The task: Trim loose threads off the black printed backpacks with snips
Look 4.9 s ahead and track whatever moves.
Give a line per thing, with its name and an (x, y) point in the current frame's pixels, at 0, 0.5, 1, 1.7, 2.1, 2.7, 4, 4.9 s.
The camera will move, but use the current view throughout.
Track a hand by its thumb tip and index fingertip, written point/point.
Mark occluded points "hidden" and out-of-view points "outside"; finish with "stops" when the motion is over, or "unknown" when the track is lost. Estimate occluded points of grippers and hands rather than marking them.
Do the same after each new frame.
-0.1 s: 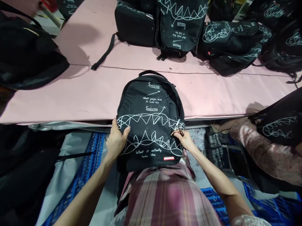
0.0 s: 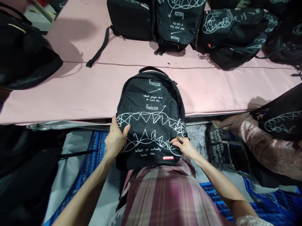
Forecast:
black backpack with white scribble print: (151, 121) (153, 122) (153, 123) (150, 128) (148, 128) (154, 121) stops
small black thread snips: (180, 140) (182, 145) (195, 98) (194, 90) (194, 90) (194, 90) (182, 109) (182, 109)
left hand: (129, 125)/(114, 116) (177, 130)/(172, 117) (168, 120)/(168, 107) (169, 136)/(177, 129) (166, 138)/(173, 132) (171, 125)/(176, 118) stops
right hand: (173, 140)/(170, 141) (175, 145)/(172, 147) (195, 99)/(197, 95) unknown

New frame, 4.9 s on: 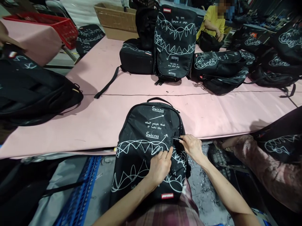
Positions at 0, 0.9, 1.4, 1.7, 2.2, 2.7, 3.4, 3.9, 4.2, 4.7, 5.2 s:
black backpack with white scribble print: (150, 154) (151, 154) (153, 155) (154, 155) (156, 156) (154, 156) (151, 159) (150, 156) (150, 157) (152, 159) (154, 157)
small black thread snips: (178, 139) (178, 139) (191, 137) (189, 135) (186, 137) (177, 137) (193, 122) (183, 174) (184, 175) stops
left hand: (168, 158)/(173, 148) (168, 158)/(172, 148) (167, 137)/(168, 137) (169, 138)/(167, 139) (169, 137)/(165, 139) (170, 138)/(170, 142) (121, 135)/(117, 129) (108, 176)/(110, 186) (102, 179)/(108, 185) (107, 174)/(109, 177) (119, 188)/(117, 185)
right hand: (181, 141)/(180, 139) (179, 140)/(179, 138) (192, 137)/(190, 137) (191, 136)/(189, 138) (184, 140)/(185, 137) (169, 139)/(168, 141) (184, 125)/(185, 122) (175, 178)/(177, 183) (176, 179)/(178, 182) (177, 180)/(180, 184) (178, 178)/(180, 183)

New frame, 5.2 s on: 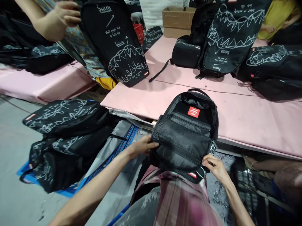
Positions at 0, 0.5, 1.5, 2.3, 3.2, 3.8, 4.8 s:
black backpack with white scribble print: (186, 135) (184, 134) (187, 143) (185, 141) (185, 137) (188, 139) (216, 115)
small black thread snips: (211, 163) (195, 185) hidden (196, 126) (226, 146) (232, 151) (232, 150)
left hand: (160, 143)/(158, 142) (167, 163)/(158, 165) (189, 137)/(181, 141) (173, 127)/(177, 125) (175, 129)/(169, 134) (211, 152)/(214, 146) (230, 103)/(227, 107)
right hand: (203, 162)/(203, 167) (194, 182)/(185, 178) (204, 125)/(198, 122) (193, 125)/(193, 127) (218, 145)/(218, 145) (224, 148)/(224, 151) unknown

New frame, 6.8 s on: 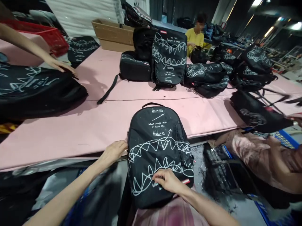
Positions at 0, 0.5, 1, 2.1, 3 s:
black backpack with white scribble print: (158, 156) (160, 152) (161, 151) (158, 184) (157, 162)
left hand: (126, 148)/(126, 149) (128, 142)/(131, 142) (132, 147)/(130, 152) (164, 149)/(168, 127) (145, 204)/(150, 203)
right hand: (155, 180)/(151, 182) (188, 147)/(184, 147) (185, 142)/(185, 141) (168, 173)/(174, 172) (170, 193)/(169, 196)

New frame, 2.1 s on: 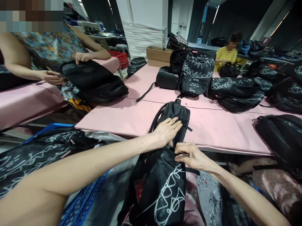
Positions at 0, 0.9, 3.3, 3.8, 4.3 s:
black backpack with white scribble print: (164, 166) (168, 149) hidden hidden (161, 149)
left hand: (175, 143)/(182, 125) (152, 173)/(155, 176) unknown
right hand: (174, 158)/(179, 159) (172, 176)/(170, 180) unknown

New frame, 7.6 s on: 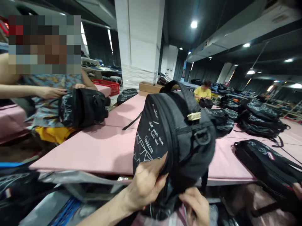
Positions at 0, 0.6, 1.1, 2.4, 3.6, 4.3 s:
black backpack with white scribble print: (172, 148) (165, 143) (161, 144) (162, 146) (161, 148) (164, 150)
small black thread snips: hidden (194, 140) (170, 145) (180, 136) (182, 123) (169, 138)
left hand: (163, 175)/(169, 166) (156, 162)/(158, 159) (156, 161)/(158, 153) (161, 130)/(160, 136) (163, 118)/(160, 125) (160, 124)/(155, 132)

